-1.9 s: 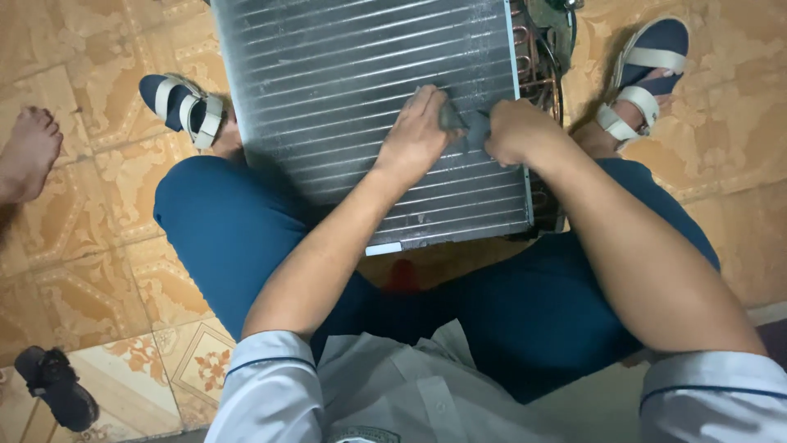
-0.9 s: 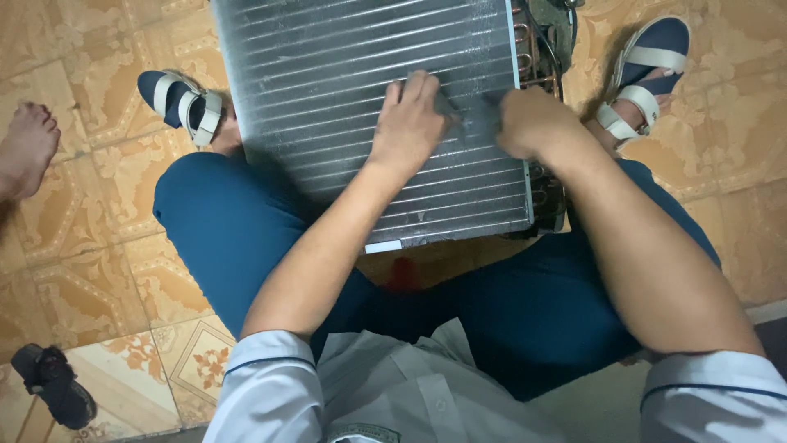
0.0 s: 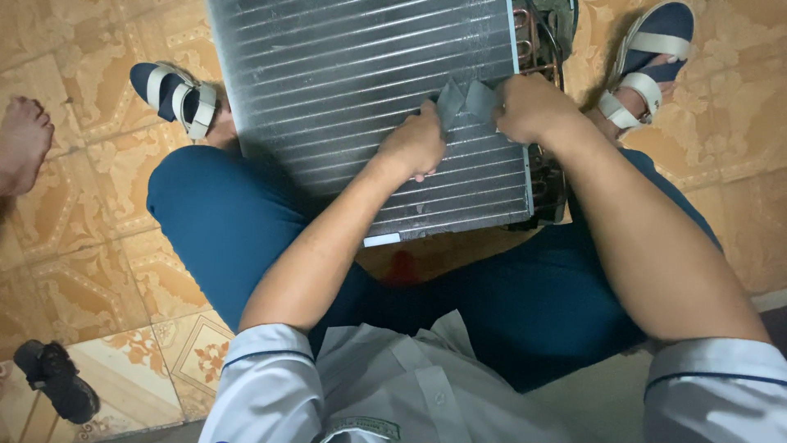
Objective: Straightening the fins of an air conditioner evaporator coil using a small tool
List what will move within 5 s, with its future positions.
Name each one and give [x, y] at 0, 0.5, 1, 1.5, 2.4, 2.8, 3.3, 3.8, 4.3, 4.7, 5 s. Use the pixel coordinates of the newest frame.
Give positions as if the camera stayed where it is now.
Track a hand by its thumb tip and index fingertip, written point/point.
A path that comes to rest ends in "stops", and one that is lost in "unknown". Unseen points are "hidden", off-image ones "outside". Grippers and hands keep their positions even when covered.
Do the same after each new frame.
right hand: [507, 117]/[511, 111] [510, 119]/[509, 117] [508, 118]/[510, 117] [505, 118]/[514, 116] [507, 120]/[513, 128] [504, 121]/[513, 123] [507, 124]/[512, 126] [507, 122]/[514, 131] [504, 124]/[510, 122] [492, 119]/[488, 110] [513, 119]/[514, 120]

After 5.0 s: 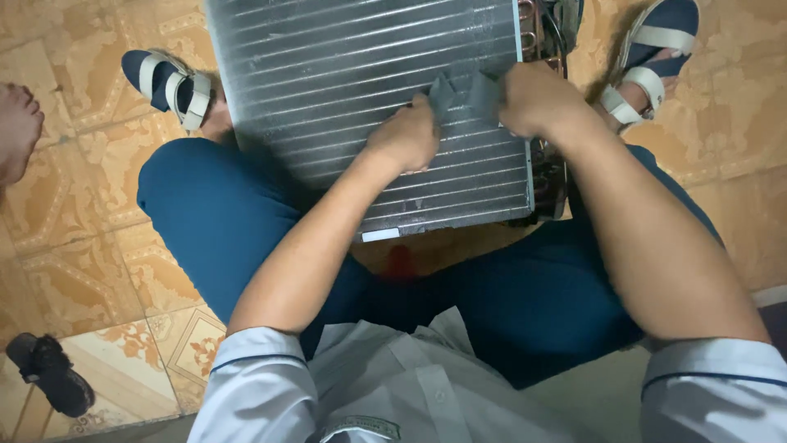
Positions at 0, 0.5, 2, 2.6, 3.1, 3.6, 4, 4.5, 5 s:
left hand: [429, 130]/[420, 121] [433, 136]/[430, 126] [438, 145]/[428, 125] [439, 142]/[425, 120] [439, 144]/[428, 130] [440, 144]/[434, 132] [441, 146]/[429, 122] [439, 147]/[429, 129] [439, 149]/[430, 133]
right hand: [515, 113]/[516, 115] [509, 114]/[515, 112] [499, 119]/[510, 118] [505, 117]/[507, 116] [500, 119]/[505, 117] [492, 123]/[503, 132] [493, 126]/[500, 142] [493, 130]/[501, 144] [491, 129]/[500, 137]

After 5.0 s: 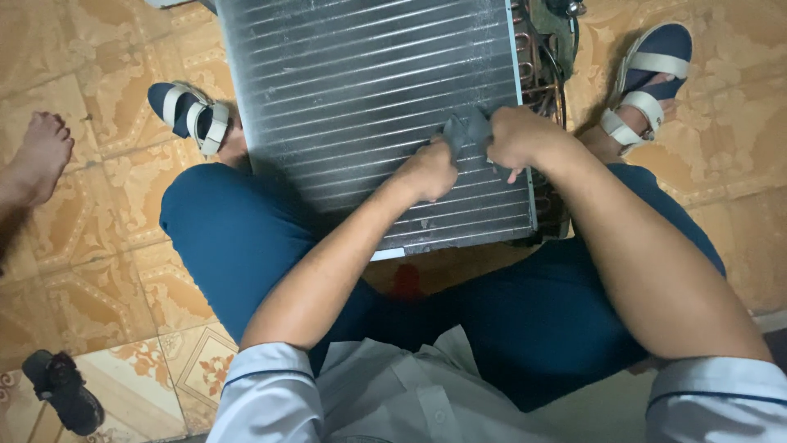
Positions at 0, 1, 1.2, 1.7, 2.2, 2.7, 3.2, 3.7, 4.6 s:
small gray folded sheet tool: [466, 129] [469, 128] [469, 128] [468, 129] [470, 129] [469, 129] [472, 116] [474, 109] [477, 113]
left hand: [445, 171]/[437, 156] [450, 174]/[439, 155] [450, 173]/[438, 156] [451, 172]/[440, 159] [451, 173]/[441, 157] [449, 170]/[438, 152] [433, 157]/[422, 127] [426, 155]/[428, 130] [443, 151]/[447, 122]
right hand: [495, 153]/[504, 160] [500, 148]/[512, 147] [497, 149]/[510, 145] [495, 147]/[509, 145] [502, 148]/[512, 149] [505, 147]/[515, 150] [517, 137]/[525, 147] [525, 124]/[513, 103] [524, 127]/[515, 113]

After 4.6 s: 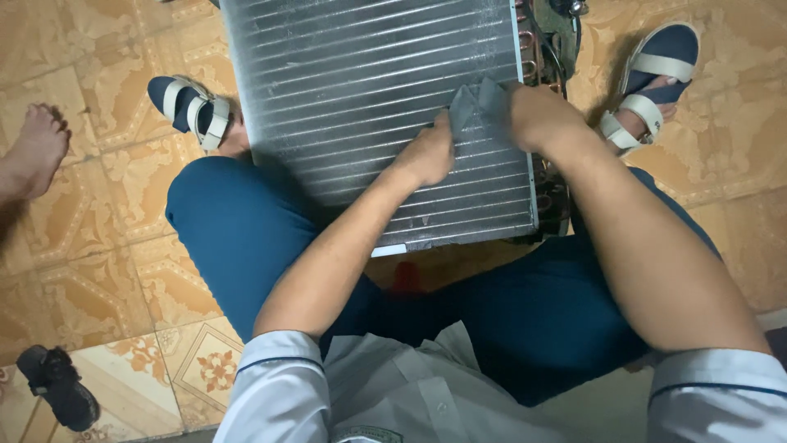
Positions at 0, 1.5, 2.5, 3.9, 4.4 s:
left hand: [444, 145]/[448, 116] [441, 145]/[432, 112] [437, 145]/[435, 126] [445, 144]/[437, 119] [442, 144]/[439, 126]
right hand: [525, 121]/[516, 107] [514, 123]/[518, 117] [508, 128]/[517, 127] stops

